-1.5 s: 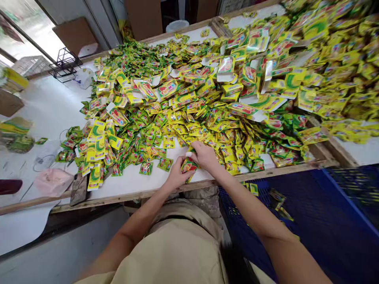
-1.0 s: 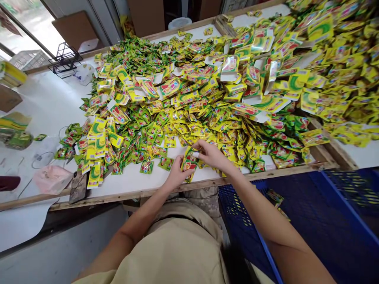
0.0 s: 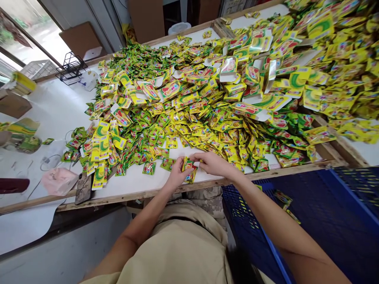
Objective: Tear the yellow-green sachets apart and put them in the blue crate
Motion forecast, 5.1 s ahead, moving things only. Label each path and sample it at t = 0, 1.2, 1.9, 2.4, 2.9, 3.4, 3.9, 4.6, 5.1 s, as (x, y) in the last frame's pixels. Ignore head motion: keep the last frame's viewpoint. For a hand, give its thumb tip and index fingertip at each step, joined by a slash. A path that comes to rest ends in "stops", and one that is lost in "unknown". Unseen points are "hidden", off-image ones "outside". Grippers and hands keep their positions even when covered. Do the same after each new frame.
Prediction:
left hand: (195, 169)/(189, 161) (197, 174)/(195, 162) (198, 171)/(193, 165) (198, 172)/(194, 166) (196, 169)/(192, 164) (187, 156)/(191, 159) (184, 162)/(187, 161) (186, 163)/(189, 161) (187, 164)/(188, 160)
right hand: (200, 163)/(190, 162) (198, 162)/(197, 167) (197, 160)/(192, 162) (197, 159)/(192, 163) (203, 160)/(191, 160) (195, 163)/(187, 161) (191, 164)/(191, 158) (190, 163)/(190, 157) (192, 165)/(192, 163)

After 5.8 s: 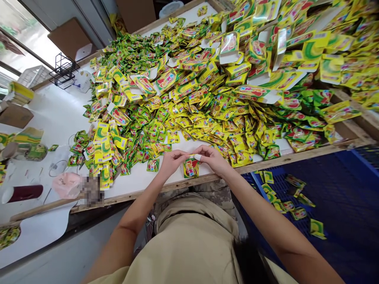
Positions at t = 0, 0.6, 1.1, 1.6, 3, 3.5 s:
small yellow-green carton: (190, 168) (188, 170) (187, 161) (255, 180) hidden hidden
left hand: (190, 157)/(190, 156) (185, 164)/(189, 158) (186, 155)/(180, 152) (171, 153)/(170, 149) (179, 154)/(177, 156) (181, 158)/(178, 160)
right hand: (195, 157)/(194, 155) (192, 163)/(189, 160) (190, 164)/(189, 157) (257, 183)/(250, 167) (183, 155)/(188, 155) (188, 162)/(184, 156)

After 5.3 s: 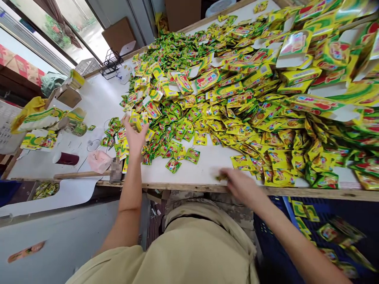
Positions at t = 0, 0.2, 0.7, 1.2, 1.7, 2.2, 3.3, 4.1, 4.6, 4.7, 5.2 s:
stack of yellow-green sachets: (222, 177) (222, 183) (247, 156) (236, 155) (236, 151) (223, 157) hidden hidden hidden hidden hidden
small yellow-green carton: hidden (175, 141) (199, 152) (210, 161) (213, 158) (219, 169) (218, 171) (218, 169) (216, 174) stops
right hand: (229, 183)/(218, 177) (230, 188)/(216, 183) (245, 157)/(247, 150) (239, 158)/(235, 147) (233, 155)/(231, 147) (226, 156)/(221, 155) (232, 163)/(222, 165) (231, 163)/(223, 157) (229, 164)/(221, 161) (226, 166)/(219, 162) (224, 165)/(217, 161)

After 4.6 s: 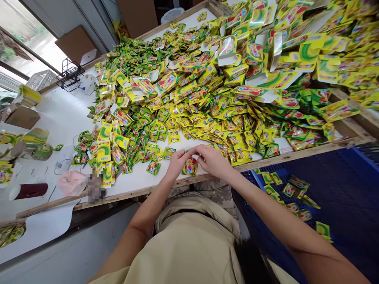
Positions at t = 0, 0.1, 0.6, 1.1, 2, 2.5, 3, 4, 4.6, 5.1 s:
left hand: (193, 151)/(183, 159) (191, 150)/(183, 158) (188, 149)/(185, 158) (189, 150)/(185, 158) (198, 165)/(191, 156) (198, 164)/(190, 153) (188, 149)/(192, 149) (188, 156)/(183, 153) (188, 157)/(184, 156) (189, 156)/(185, 152)
right hand: (200, 155)/(192, 153) (197, 158)/(192, 155) (196, 157)/(190, 154) (192, 157)/(190, 155) (193, 151)/(196, 151) (193, 151)/(196, 151) (194, 155)/(192, 149) (195, 154)/(197, 152) (195, 158)/(192, 154) (191, 155)/(191, 154)

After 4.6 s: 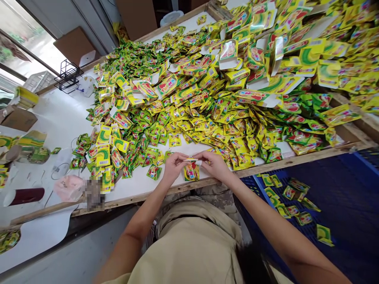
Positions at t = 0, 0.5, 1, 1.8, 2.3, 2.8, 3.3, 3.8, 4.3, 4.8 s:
stack of yellow-green sachets: hidden hidden hidden hidden hidden hidden (183, 161) (196, 154) stops
left hand: (190, 163)/(186, 161) (191, 161)/(187, 157) (191, 167)/(188, 159) (190, 165)/(188, 162) (197, 161)/(194, 160) (152, 154)/(147, 149) (162, 158)/(155, 147) (164, 147)/(162, 142) (160, 142)/(157, 141) (178, 142)/(174, 138)
right hand: (197, 163)/(194, 159) (193, 161)/(193, 159) (194, 165)/(194, 162) (194, 165)/(192, 163) (195, 161)/(193, 157) (243, 173)/(237, 163) (185, 163)/(180, 157) (193, 158)/(195, 152) (193, 155)/(195, 154) (195, 154)/(196, 153)

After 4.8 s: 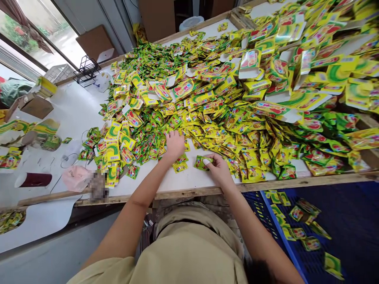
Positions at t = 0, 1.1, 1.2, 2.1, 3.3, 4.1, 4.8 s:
stack of yellow-green sachets: (203, 163) (201, 157) (198, 156) (201, 156) (204, 166) (202, 169) (198, 159)
small yellow-green carton: hidden hidden hidden hidden hidden (129, 137) (140, 137)
left hand: (186, 146)/(183, 141) (191, 142)/(187, 137) (195, 147)/(193, 145) (199, 154)/(200, 154) (204, 165)/(200, 162) (136, 142)/(126, 137) (145, 142)/(133, 135)
right hand: (203, 160)/(204, 159) (205, 155)/(208, 154) (201, 155)/(205, 153) (201, 156)/(200, 151) (201, 166)/(198, 160) (198, 169)/(198, 167) (194, 160)/(194, 157)

